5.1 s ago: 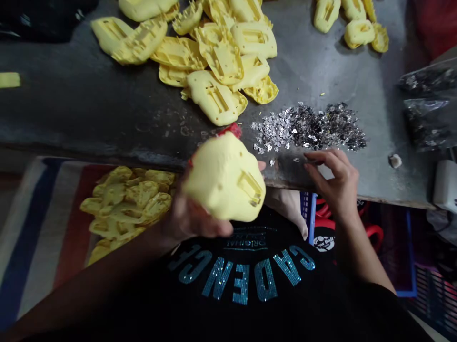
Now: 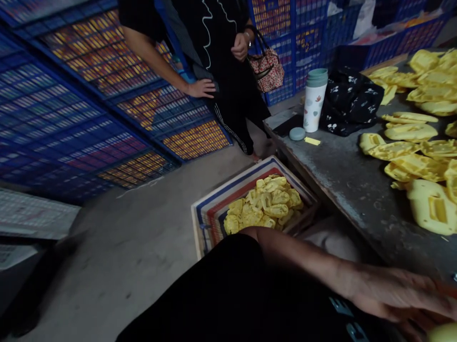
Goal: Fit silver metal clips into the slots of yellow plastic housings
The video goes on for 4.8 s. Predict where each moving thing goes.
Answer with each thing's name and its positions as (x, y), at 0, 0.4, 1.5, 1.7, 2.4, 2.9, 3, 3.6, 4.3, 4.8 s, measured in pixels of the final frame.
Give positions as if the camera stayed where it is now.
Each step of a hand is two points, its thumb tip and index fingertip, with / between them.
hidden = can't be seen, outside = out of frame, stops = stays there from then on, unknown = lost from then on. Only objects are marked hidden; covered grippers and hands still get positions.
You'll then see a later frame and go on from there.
yellow plastic housing: (444, 334) outside outside outside outside (320, 222) (298, 206) hidden hidden hidden
yellow plastic housing: (433, 206) (433, 206) (433, 206) (433, 206) (433, 206) (433, 206) (433, 206) (386, 250) outside outside
left hand: outside outside outside outside outside/(456, 327) (319, 227)/(315, 212) (296, 219)/(292, 201) (376, 210)/(393, 245) outside outside

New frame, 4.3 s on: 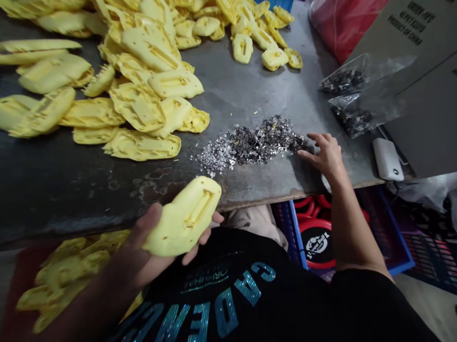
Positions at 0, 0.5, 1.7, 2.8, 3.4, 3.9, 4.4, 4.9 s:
yellow plastic housing: (184, 217) (186, 224) (206, 223) (208, 222) (195, 253) (192, 262) (188, 266) (183, 272)
silver metal clip: hidden hidden (283, 179) (294, 181) (233, 211) (223, 217) (226, 216) (221, 218)
left hand: (161, 198)/(212, 198) (168, 213)/(210, 200) (183, 211)/(221, 202) (184, 207)/(223, 199) (189, 226)/(233, 219) (186, 230)/(236, 218) (181, 230)/(236, 224) (176, 235)/(228, 229)
right hand: (294, 150)/(303, 139) (296, 168)/(293, 163) (287, 182)/(286, 180) (297, 183)/(296, 180) (241, 215)/(227, 219) (236, 221)/(218, 226) (240, 216)/(218, 222) (239, 217)/(214, 224)

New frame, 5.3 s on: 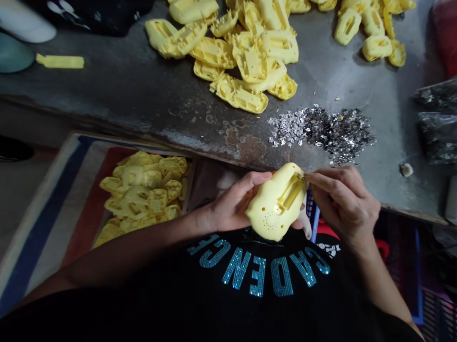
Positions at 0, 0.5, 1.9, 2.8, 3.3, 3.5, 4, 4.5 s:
yellow plastic housing: (276, 202) (279, 201) (238, 150) (259, 164) (262, 171) (263, 173) (266, 174) (261, 174)
left hand: (274, 169)/(302, 191) (282, 172)/(308, 180) (240, 183)/(244, 124) (247, 152)/(267, 146) (251, 160)/(270, 152) (253, 162)/(273, 153) (248, 159)/(273, 158) (253, 163)/(269, 151)
right hand: (310, 184)/(303, 177) (312, 189)/(305, 183) (295, 151)/(290, 148) (321, 165)/(318, 164) (306, 167)/(304, 169) (313, 170)/(312, 173) (312, 169)/(310, 169) (298, 157)/(297, 158)

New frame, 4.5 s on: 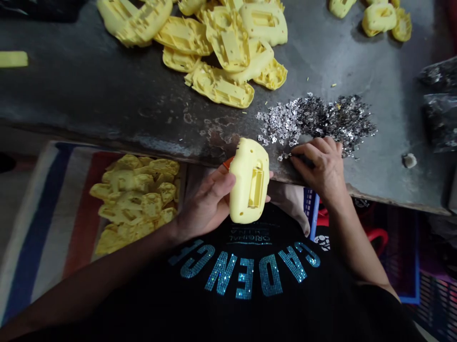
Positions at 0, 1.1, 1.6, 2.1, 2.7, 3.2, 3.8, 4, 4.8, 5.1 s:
yellow plastic housing: (249, 181) (249, 181) (246, 181) (249, 178) (264, 195) (266, 199) (267, 198) (270, 202) (238, 178) (228, 172)
silver metal clip: hidden hidden hidden (298, 160) (283, 191) (277, 192) hidden hidden hidden hidden
left hand: (237, 170)/(258, 151) (231, 170)/(260, 157) (227, 172)/(252, 159) (235, 158)/(265, 159) (249, 170)/(284, 180) (256, 175)/(288, 181) (261, 193)/(277, 175) (271, 217)/(276, 175) (221, 171)/(244, 156) (207, 158)/(242, 151)
right hand: (291, 154)/(292, 155) (302, 156)/(300, 156) (287, 154)/(283, 156) (302, 161)/(299, 160) (287, 193)/(285, 195) (285, 198)/(277, 197) (279, 197)/(282, 172) (271, 200)/(276, 167) (296, 164)/(292, 164) (283, 165)/(279, 164)

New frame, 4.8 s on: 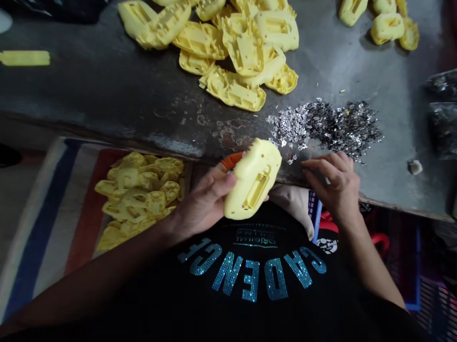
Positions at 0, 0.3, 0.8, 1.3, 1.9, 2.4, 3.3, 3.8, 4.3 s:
yellow plastic housing: (253, 180) (243, 174) (251, 175) (267, 197) (275, 201) (271, 201) (209, 205) hidden hidden
yellow plastic housing: (233, 89) (233, 89) (233, 89) (233, 89) (233, 89) (233, 89) (233, 89) (233, 89) (237, 107)
yellow plastic housing: (267, 65) (267, 65) (267, 65) (267, 65) (267, 65) (267, 65) (267, 65) (267, 65) (261, 84)
silver metal clip: hidden hidden (292, 164) (292, 173) (285, 186) (291, 181) hidden hidden hidden
left hand: (239, 173)/(257, 158) (225, 160)/(255, 154) (234, 163)/(259, 157) (253, 178)/(280, 173) (265, 189)/(280, 174) (258, 181)/(282, 178) (198, 218)/(221, 199) unknown
right hand: (305, 167)/(301, 167) (292, 168)/(288, 167) (297, 158)/(296, 158) (296, 172)/(299, 176) (286, 188)/(291, 193) (292, 187)/(289, 180) (217, 193)/(200, 164) (182, 170)/(167, 145) (250, 118)/(249, 121)

